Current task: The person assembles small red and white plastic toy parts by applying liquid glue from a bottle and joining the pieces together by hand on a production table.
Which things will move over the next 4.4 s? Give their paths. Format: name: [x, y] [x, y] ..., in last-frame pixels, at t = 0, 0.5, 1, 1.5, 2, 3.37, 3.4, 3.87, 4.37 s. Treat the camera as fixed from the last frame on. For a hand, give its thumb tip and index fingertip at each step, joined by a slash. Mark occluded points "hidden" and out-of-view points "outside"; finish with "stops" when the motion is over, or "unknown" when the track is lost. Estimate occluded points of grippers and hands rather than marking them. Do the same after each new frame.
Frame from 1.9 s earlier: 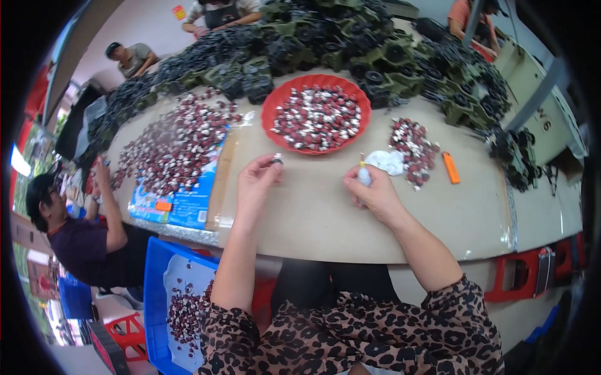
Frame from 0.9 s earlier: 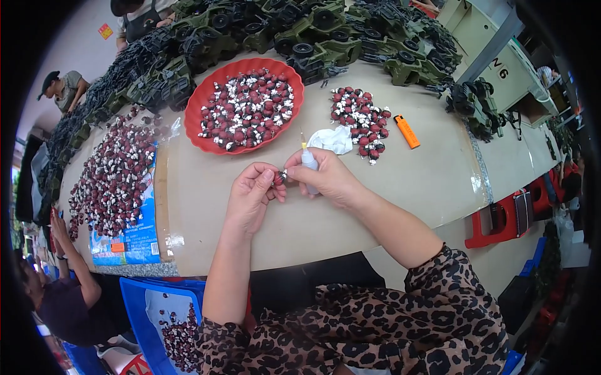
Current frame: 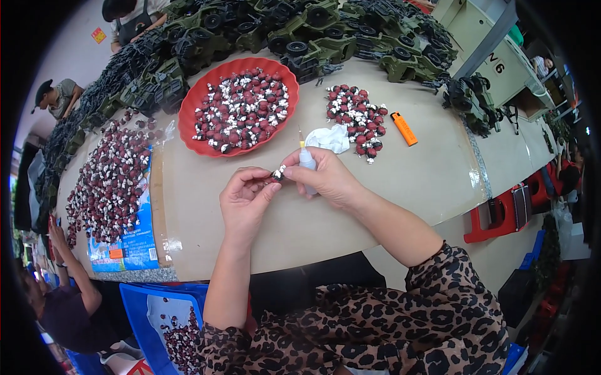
left hand: [277, 186]/[267, 173] [269, 181]/[264, 169] [278, 185]/[272, 167] [281, 189]/[271, 175] [284, 189]/[279, 180] [285, 191]/[277, 182] stops

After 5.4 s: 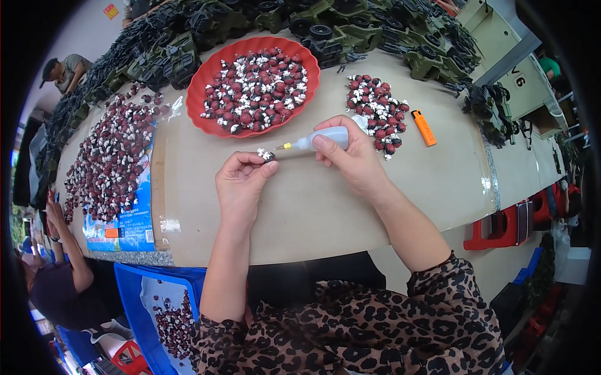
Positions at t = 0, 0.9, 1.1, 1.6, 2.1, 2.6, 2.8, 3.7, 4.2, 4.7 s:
small glue bottle with yellow nozzle: [322, 140] [319, 145] [319, 145] [320, 145] [321, 146] [328, 131] [319, 148] [316, 157] stops
small red and white toy figure: hidden [267, 156] [268, 156] [268, 156] [270, 156] [282, 158] [293, 165] [294, 173] stops
right hand: [318, 142]/[319, 135] [312, 148]/[316, 140] [311, 149]/[316, 141] [311, 150]/[316, 143] [313, 150]/[319, 143] [323, 139]/[323, 129] [311, 153]/[308, 140] [299, 165]/[296, 163] stops

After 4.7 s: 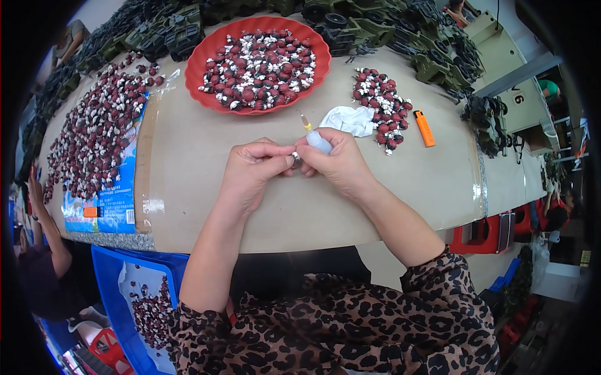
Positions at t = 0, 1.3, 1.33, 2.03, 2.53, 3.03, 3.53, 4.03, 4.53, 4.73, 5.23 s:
small glue bottle with yellow nozzle: [318, 142] [319, 143] [319, 143] [320, 141] [317, 138] [317, 141] [317, 142] [313, 145] [364, 112] [349, 122] [342, 141]
small red and white toy figure: [295, 159] [296, 159] [296, 159] [296, 159] [293, 156] [294, 154] [294, 151] [292, 152] [284, 148] stops
crumpled white tissue: [348, 120] [348, 120] [348, 120] [348, 120] [348, 120] [348, 120] [348, 120] [348, 120] [332, 128] [324, 127] [313, 146]
right hand: [301, 150]/[299, 149] [300, 148]/[300, 151] [300, 147]/[301, 152] [301, 147]/[300, 148] [299, 146]/[296, 144] [300, 151]/[296, 148] [300, 152]/[296, 147] [297, 155]/[297, 151] [343, 113]/[341, 111] [333, 130]/[336, 118] [324, 148]/[322, 141]

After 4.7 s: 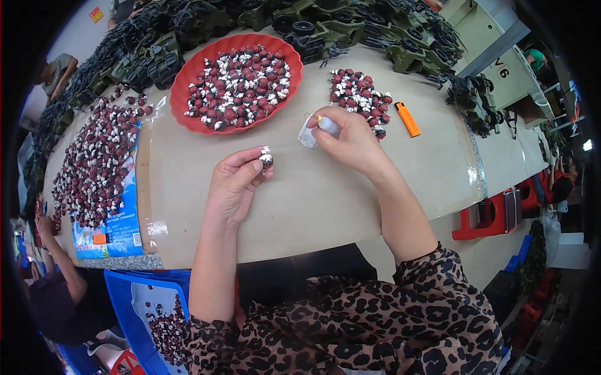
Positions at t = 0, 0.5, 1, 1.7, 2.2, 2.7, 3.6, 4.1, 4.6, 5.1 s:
small glue bottle with yellow nozzle: [329, 126] [323, 146] [305, 154] [305, 154] [346, 113] [320, 140] [304, 151] [307, 147] stops
small red and white toy figure: [266, 159] [270, 158] [276, 162] [279, 162] [270, 161] [272, 162] [274, 170] [273, 164] [276, 160] [281, 162]
crumpled white tissue: [307, 134] [298, 154] [284, 169] [285, 169] [322, 100] [333, 119] stops
left hand: [261, 164]/[264, 151] [265, 164]/[266, 152] [274, 169]/[273, 157] [276, 170]/[276, 159] [267, 166]/[267, 156] [267, 167]/[269, 157] [270, 171]/[272, 161] [263, 161]/[269, 153] [274, 170]/[268, 156] [280, 175]/[276, 164]
right hand: [313, 135]/[316, 124] [306, 154]/[304, 148] [284, 168]/[286, 163] [285, 167]/[292, 165] [331, 109]/[339, 97] [298, 138]/[295, 141] [278, 161]/[276, 161] [282, 153]/[279, 154] [283, 159]/[280, 156] [285, 154]/[283, 154]

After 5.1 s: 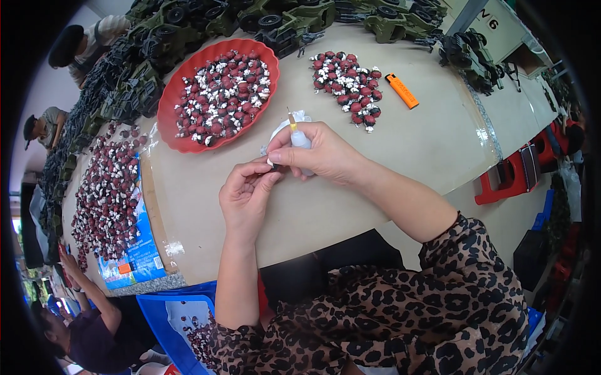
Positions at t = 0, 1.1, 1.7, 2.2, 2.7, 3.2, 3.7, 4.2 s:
small glue bottle with yellow nozzle: [300, 142] [303, 134] [318, 128] [310, 130] [306, 136] [301, 139] stops
small red and white toy figure: [274, 164] [261, 157] [221, 127] hidden hidden hidden hidden hidden
small red and white toy figure: hidden hidden hidden hidden [168, 168] [269, 160] stops
left hand: [276, 177]/[270, 167] [266, 169]/[256, 162] [240, 132]/[223, 119] [139, 202]/[135, 197] [170, 175]/[167, 167] [272, 173]/[272, 156] [268, 174]/[264, 154] [264, 174]/[263, 155]
right hand: [275, 156]/[275, 156] [281, 147]/[274, 147] [297, 136]/[296, 131] [289, 140]/[289, 138] [287, 147]/[286, 143] [280, 152]/[278, 154] [279, 157]/[277, 158] [277, 159]/[279, 159]

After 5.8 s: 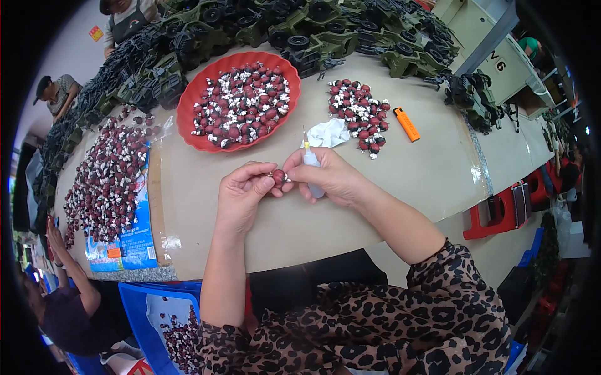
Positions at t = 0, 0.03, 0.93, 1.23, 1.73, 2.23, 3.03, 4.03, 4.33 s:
left hand: [273, 179]/[277, 167] [273, 179]/[276, 167] [270, 174]/[274, 165] [272, 179]/[272, 165] [272, 180]/[273, 166] [279, 185]/[274, 164] [286, 187]/[281, 177] [280, 183]/[275, 173] [280, 184]/[275, 172]

